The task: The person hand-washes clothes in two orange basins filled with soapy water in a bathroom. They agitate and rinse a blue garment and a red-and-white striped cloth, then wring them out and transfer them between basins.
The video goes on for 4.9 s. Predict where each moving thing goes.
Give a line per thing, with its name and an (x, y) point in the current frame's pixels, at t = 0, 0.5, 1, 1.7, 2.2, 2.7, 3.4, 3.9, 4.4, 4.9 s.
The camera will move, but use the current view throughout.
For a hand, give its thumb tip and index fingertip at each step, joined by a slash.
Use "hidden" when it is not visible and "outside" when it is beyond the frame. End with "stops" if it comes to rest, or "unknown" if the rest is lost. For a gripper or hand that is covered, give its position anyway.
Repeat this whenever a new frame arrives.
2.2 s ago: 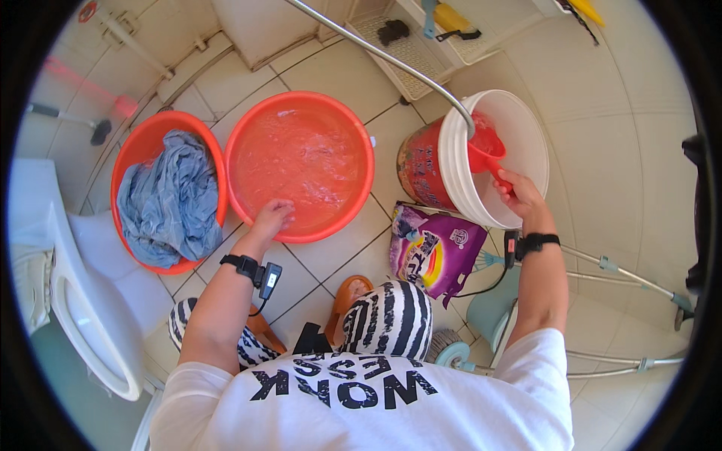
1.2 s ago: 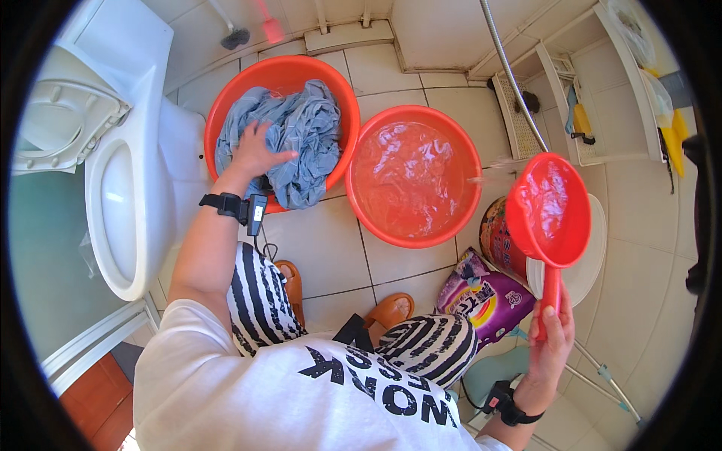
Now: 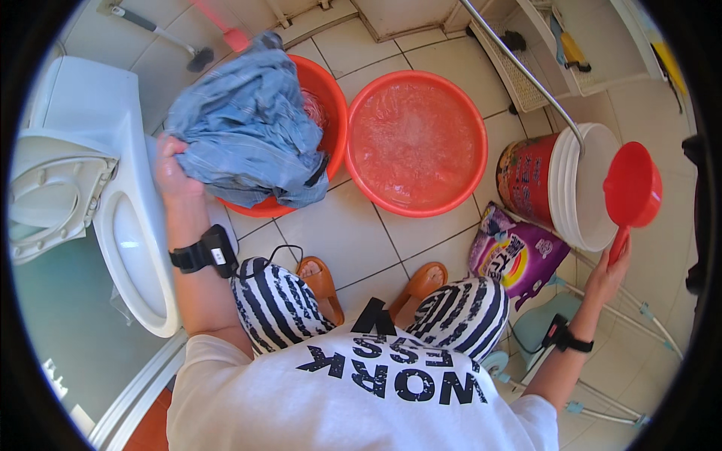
red plastic water scoop: (632, 188) (585, 208) (590, 172) stops
blue plaid garment: (248, 133) (138, 92) (221, 80) (414, 156) (404, 166) (409, 170) (401, 150) (397, 151) (401, 146) (400, 163)
right hand: (610, 251)/(628, 236) (599, 222)/(610, 205) (517, 174)/(520, 152) (457, 147)/(470, 128) (408, 172)/(436, 145) (416, 163)/(425, 158) (403, 178)/(397, 159) (401, 181)/(425, 145) (412, 146)/(435, 129) (399, 201)/(409, 178)

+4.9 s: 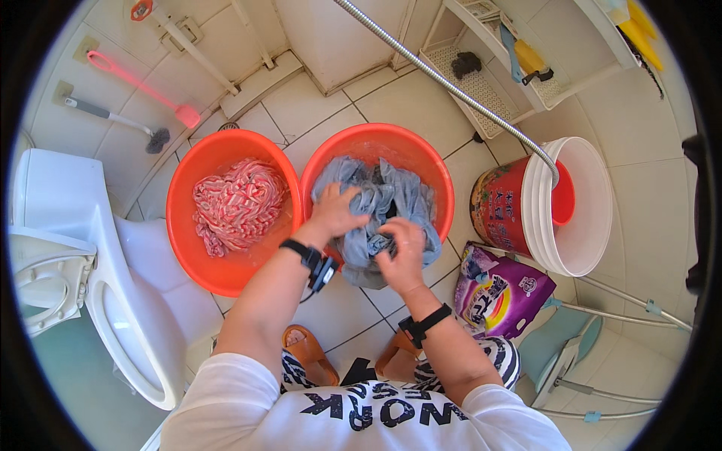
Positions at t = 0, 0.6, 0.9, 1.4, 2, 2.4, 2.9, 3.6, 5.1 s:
blue plaid garment: (375, 214) (379, 207) (377, 204) (381, 195) (374, 195) (379, 201) (379, 186) (369, 203) (383, 214)
left hand: (368, 219)/(359, 184) (368, 252)/(364, 216) (369, 213)/(364, 191) (359, 174)/(340, 143) (371, 235)/(362, 214) (376, 209)/(367, 202) (354, 163)/(344, 159) (367, 245)/(372, 233) (388, 253)/(388, 226)
right hand: (378, 252)/(385, 229) (382, 226)/(406, 197) (389, 195)/(406, 179) (362, 245)/(359, 239) (381, 231)/(409, 196) (388, 212)/(409, 187) (380, 210)/(365, 192) (379, 228)/(410, 199) (393, 224)/(423, 196)

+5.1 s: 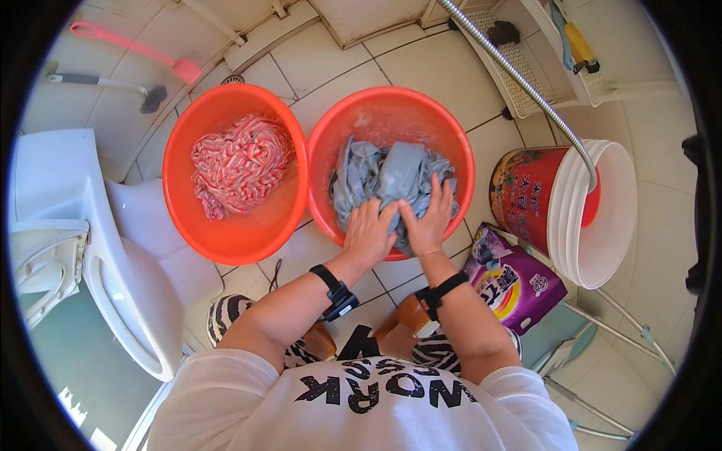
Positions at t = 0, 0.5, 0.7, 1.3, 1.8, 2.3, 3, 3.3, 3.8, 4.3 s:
blue plaid garment: (391, 189) (382, 175) (383, 181) (386, 173) (380, 180) (379, 170) (380, 181) (378, 186) (376, 177) (381, 178)
left hand: (392, 231)/(396, 203) (386, 203)/(388, 175) (390, 183)/(391, 159) (373, 133)/(355, 118) (378, 239)/(370, 197) (387, 194)/(379, 157) (370, 177)/(352, 147) (380, 231)/(376, 203) (404, 188)/(393, 178) (352, 149)/(345, 136)
right hand: (401, 201)/(436, 174) (395, 177)/(423, 152) (400, 163)/(420, 144) (372, 196)/(379, 190) (378, 217)/(420, 183) (393, 164)/(420, 144) (366, 230)/(387, 208) (385, 213)/(429, 183) (400, 172)/(424, 146) (394, 184)/(394, 162)

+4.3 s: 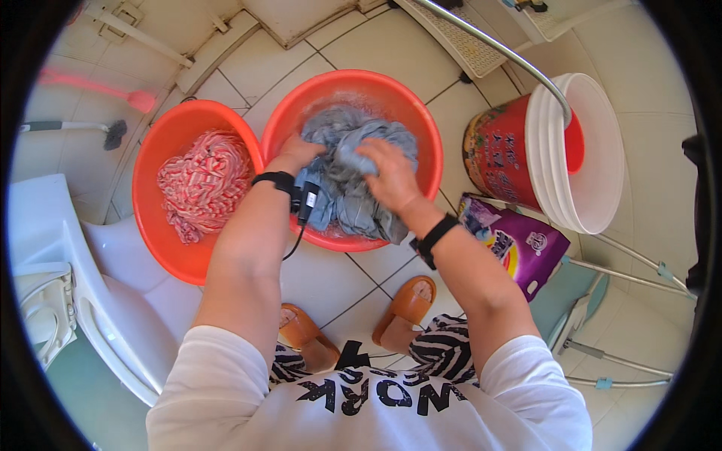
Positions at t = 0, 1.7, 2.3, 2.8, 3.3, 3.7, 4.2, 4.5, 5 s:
blue plaid garment: (355, 171) (367, 170) (363, 176) (367, 177) (362, 168) (365, 186) (367, 167) (360, 165) (358, 167)
left hand: (321, 149)/(312, 137) (338, 139)/(327, 127) (358, 218)/(342, 175) (354, 169)/(341, 137) (330, 119)/(336, 135) (368, 228)/(355, 197) (357, 180)/(341, 150) (350, 142)/(337, 122) (337, 158)/(340, 150)
right hand: (369, 174)/(364, 151) (354, 197)/(356, 173) (360, 196)/(398, 164) (357, 154)/(377, 141) (357, 185)/(360, 165) (376, 203)/(405, 175) (362, 156)/(389, 153) (364, 127)/(383, 131) (348, 210)/(355, 172)

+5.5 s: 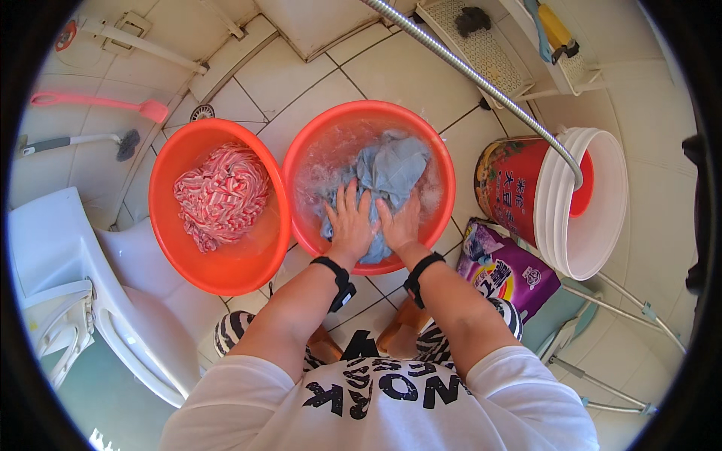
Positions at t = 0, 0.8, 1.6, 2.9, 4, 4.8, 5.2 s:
blue plaid garment: (379, 189) (362, 182) (370, 190) (378, 196) (442, 246) (448, 254) (477, 247)
left hand: (376, 222)/(366, 193) (323, 153)/(335, 141) (373, 209)/(368, 183) (368, 202)/(347, 179) (437, 330)/(407, 315) (441, 351)/(427, 352) (490, 338)/(514, 320)
right hand: (376, 203)/(407, 185) (363, 180)/(357, 154) (371, 209)/(384, 207) (420, 191)/(399, 188) (479, 280)/(494, 241) (471, 280)/(489, 245) (474, 234)/(499, 203)

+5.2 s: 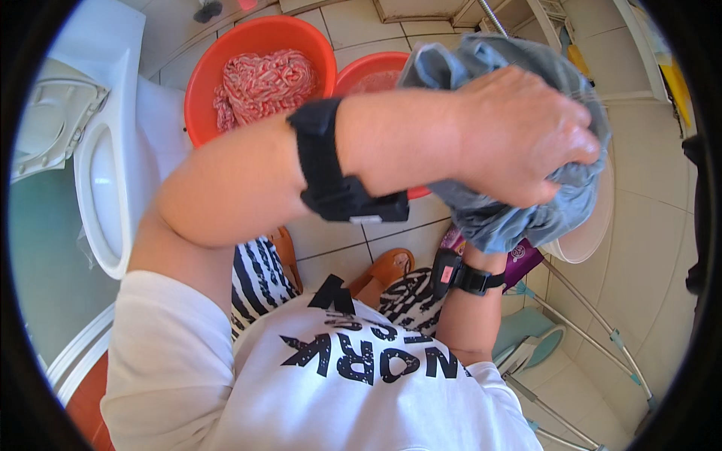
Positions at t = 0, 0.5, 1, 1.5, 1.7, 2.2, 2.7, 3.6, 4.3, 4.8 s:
blue plaid garment: (513, 144) (521, 151) (513, 114) (550, 159) (557, 173) (540, 191) (518, 153) (538, 149) (538, 170) (532, 159)
red-and-white striped cloth: (265, 88) (265, 88) (265, 88) (265, 88) (274, 83) (268, 89) (260, 27) (354, 104) (362, 104) (360, 123)
left hand: (545, 182)/(565, 154) (577, 141)/(595, 131) (590, 244)/(605, 230) (277, 111)/(270, 73) (285, 101)/(275, 55) (275, 98)/(265, 83) (232, 10)/outside (311, 96)/(304, 55) (366, 74)/(358, 55) (419, 166)/(429, 142)
right hand: (497, 163)/(519, 147) (503, 150)/(524, 138) (484, 187)/(505, 173) (497, 214)/(516, 199) (493, 232)/(518, 217) (483, 261)/(513, 252) (481, 228)/(512, 216) (487, 220)/(514, 203) (489, 250)/(512, 237) (493, 249)/(511, 236)

